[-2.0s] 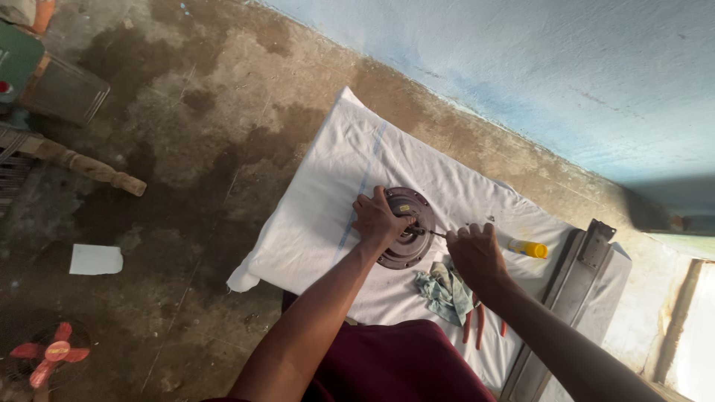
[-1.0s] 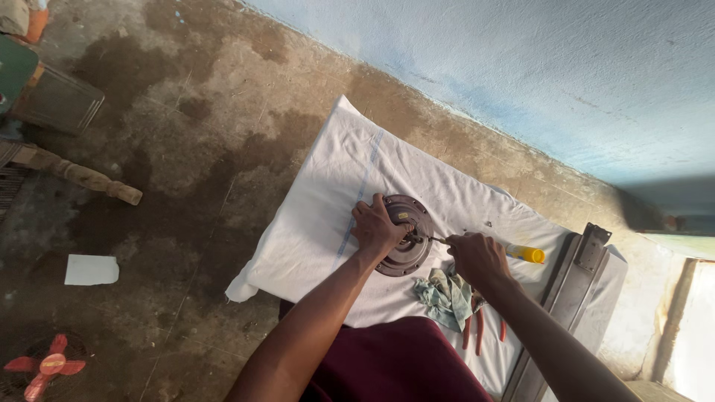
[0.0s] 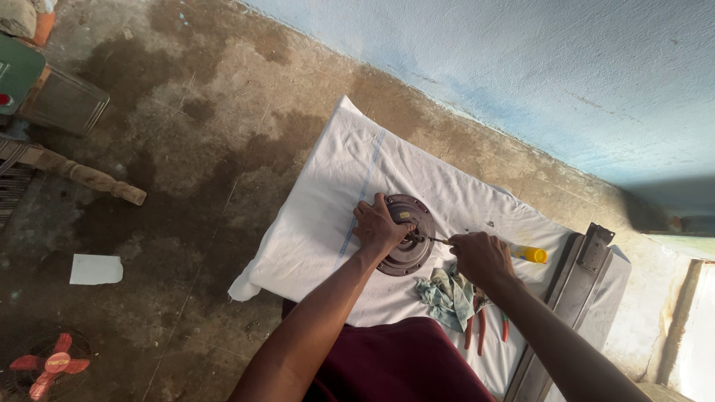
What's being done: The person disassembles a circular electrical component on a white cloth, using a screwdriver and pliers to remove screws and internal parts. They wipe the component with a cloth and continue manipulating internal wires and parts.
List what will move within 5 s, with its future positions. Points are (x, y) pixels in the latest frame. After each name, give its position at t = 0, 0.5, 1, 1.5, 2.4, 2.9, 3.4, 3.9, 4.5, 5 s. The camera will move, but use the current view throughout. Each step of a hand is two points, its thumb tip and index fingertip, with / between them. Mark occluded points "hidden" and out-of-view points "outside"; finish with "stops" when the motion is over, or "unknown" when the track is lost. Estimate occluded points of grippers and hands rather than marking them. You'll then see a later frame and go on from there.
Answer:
round dark brown fan motor: (402, 234) (402, 235) (401, 235) (401, 234) (400, 235) (399, 234) (398, 238) (396, 237) (422, 231) (425, 234)
green-handled screwdriver: (447, 242) (445, 244) (445, 245) (442, 244) (443, 245) (438, 244) (438, 247) (453, 251) (481, 224) (476, 230)
left hand: (413, 228)/(383, 200) (412, 228)/(382, 199) (413, 228)/(382, 199) (411, 230)/(383, 200) (412, 229)/(382, 198) (409, 226)/(382, 198) (412, 233)/(382, 199) (401, 229)/(367, 203) (426, 253)/(409, 242) (433, 242)/(431, 230)
right hand: (454, 248)/(451, 248) (452, 253)/(446, 246) (452, 254)/(445, 247) (453, 254)/(444, 246) (452, 254)/(444, 246) (453, 256)/(444, 241) (451, 266)/(438, 249) (451, 252)/(453, 239) (472, 235)/(471, 220) (453, 227)/(457, 220)

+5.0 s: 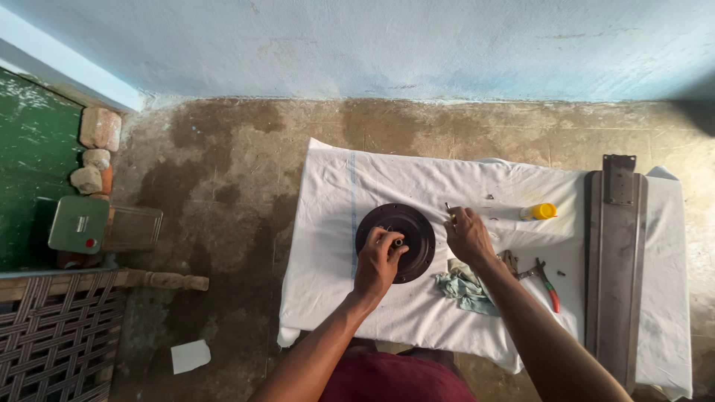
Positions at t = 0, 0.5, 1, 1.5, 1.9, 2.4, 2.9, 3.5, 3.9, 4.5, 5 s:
round dark brown fan motor: (395, 242) (384, 242) (381, 242) (385, 233) (401, 216) (409, 226) (391, 214) (412, 218) stops
green-handled screwdriver: (452, 218) (463, 239) stops
left hand: (406, 247)/(400, 237) (396, 247)/(379, 242) (382, 242)/(386, 230) (388, 214)/(390, 208) (405, 201)/(404, 194) (418, 214)/(420, 207) (394, 196)/(391, 189) (421, 214)/(425, 199) stops
right hand: (446, 221)/(449, 213) (405, 214)/(405, 207) (397, 215)/(396, 208) (418, 303)/(422, 317) (471, 255)/(468, 257) (418, 174)/(409, 171) (474, 307)/(482, 325) (463, 237)/(453, 241) (469, 248)/(459, 252) (464, 245)/(454, 250) (463, 247)/(453, 253)

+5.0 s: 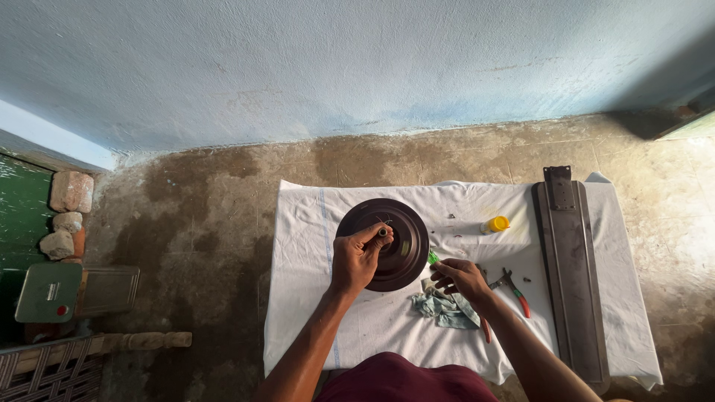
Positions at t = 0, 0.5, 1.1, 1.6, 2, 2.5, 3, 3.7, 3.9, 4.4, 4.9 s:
round dark brown fan motor: (383, 245) (382, 247) (387, 248) (396, 266) (374, 250) (374, 230) (377, 236) (384, 239) stops
left hand: (389, 237)/(391, 226) (389, 239)/(391, 228) (392, 240)/(394, 229) (404, 260)/(407, 250) (382, 234)/(379, 223) (380, 219)/(376, 209) (383, 225)/(381, 214) (390, 229)/(388, 218) (388, 228)/(389, 216) (391, 230)/(390, 218) (395, 232)/(395, 220)
right hand: (439, 263)/(432, 270) (438, 264)/(431, 270) (431, 240)/(411, 246) (377, 209)/(364, 207) (422, 256)/(416, 236) (473, 283)/(475, 304) (441, 248)/(433, 257) (439, 233)/(414, 237) (438, 232)/(413, 237) (444, 231)/(413, 241) (441, 230)/(399, 240)

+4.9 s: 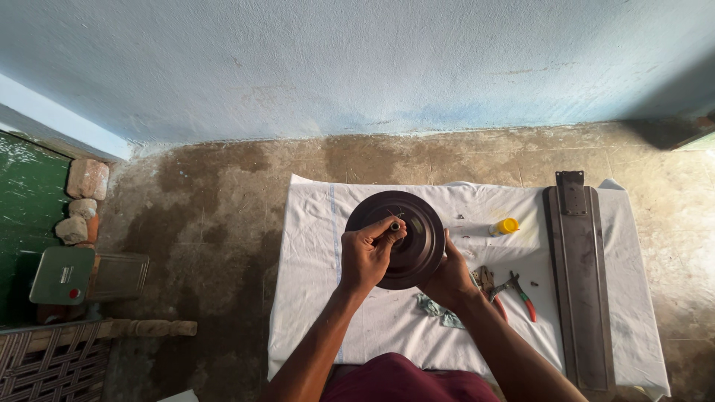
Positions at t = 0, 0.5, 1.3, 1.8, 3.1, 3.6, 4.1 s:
round dark brown fan motor: (394, 239) (386, 253) (378, 255) (371, 254) (382, 258) (381, 256) (374, 257)
red-handled pliers: (489, 293) (489, 293) (489, 293) (489, 293) (489, 293) (511, 303) (461, 277)
left hand: (402, 231)/(402, 219) (389, 251)/(394, 239) (383, 254)/(385, 245) (383, 260)/(380, 252) (384, 250)/(376, 242) (385, 250)/(376, 241) (372, 245)/(369, 245)
right hand: (448, 231)/(405, 239) (438, 239)/(414, 247) (405, 280)/(399, 277) (430, 287)/(430, 286) (501, 306)/(509, 302) (497, 297)/(495, 311) (471, 298)/(458, 288)

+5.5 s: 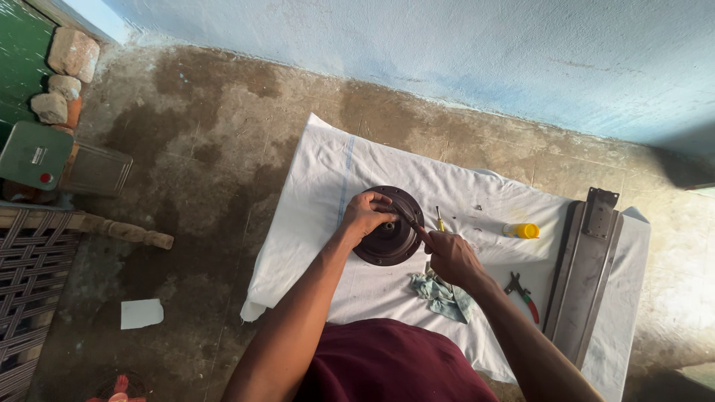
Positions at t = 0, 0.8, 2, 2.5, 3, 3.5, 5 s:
red-handled pliers: (418, 228) (421, 233) (425, 236) (421, 233) (420, 225) (469, 265) (470, 290)
left hand: (395, 219)/(388, 203) (401, 220)/(392, 204) (393, 213)/(388, 199) (391, 209)/(386, 198) (395, 216)/(388, 203) (395, 210)/(392, 203) (406, 222)/(406, 205)
right hand: (437, 247)/(420, 238) (438, 248)/(428, 253) (439, 254)/(424, 244) (437, 253)/(414, 234) (429, 241)/(423, 245) (471, 280)/(474, 278) (536, 301)/(541, 294)

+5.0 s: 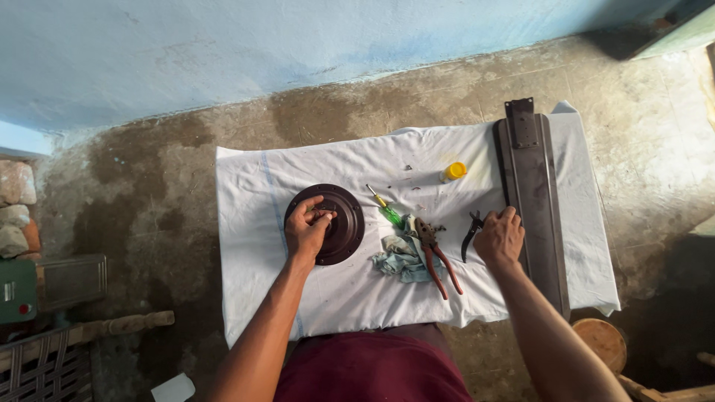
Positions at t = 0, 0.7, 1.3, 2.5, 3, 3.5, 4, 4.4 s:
round dark brown fan motor: (324, 224) (318, 227) stops
wire stripper with red and green handles: (476, 228) (456, 222) (369, 223) (338, 228) (335, 224) (336, 225) (328, 222) (330, 219)
left hand: (328, 216)/(322, 200) (324, 213)/(323, 205) (321, 216)/(321, 207) (325, 217)/(315, 208) (329, 217)/(317, 212) (329, 218)/(318, 214) (327, 216)/(314, 220) (329, 213)/(316, 215)
right hand: (489, 230)/(492, 221) (453, 242)/(448, 219) (379, 237)/(379, 216) (341, 231)/(355, 232) (336, 229)/(357, 233) (339, 228)/(352, 230) (330, 219)/(344, 227) (333, 216)/(349, 226)

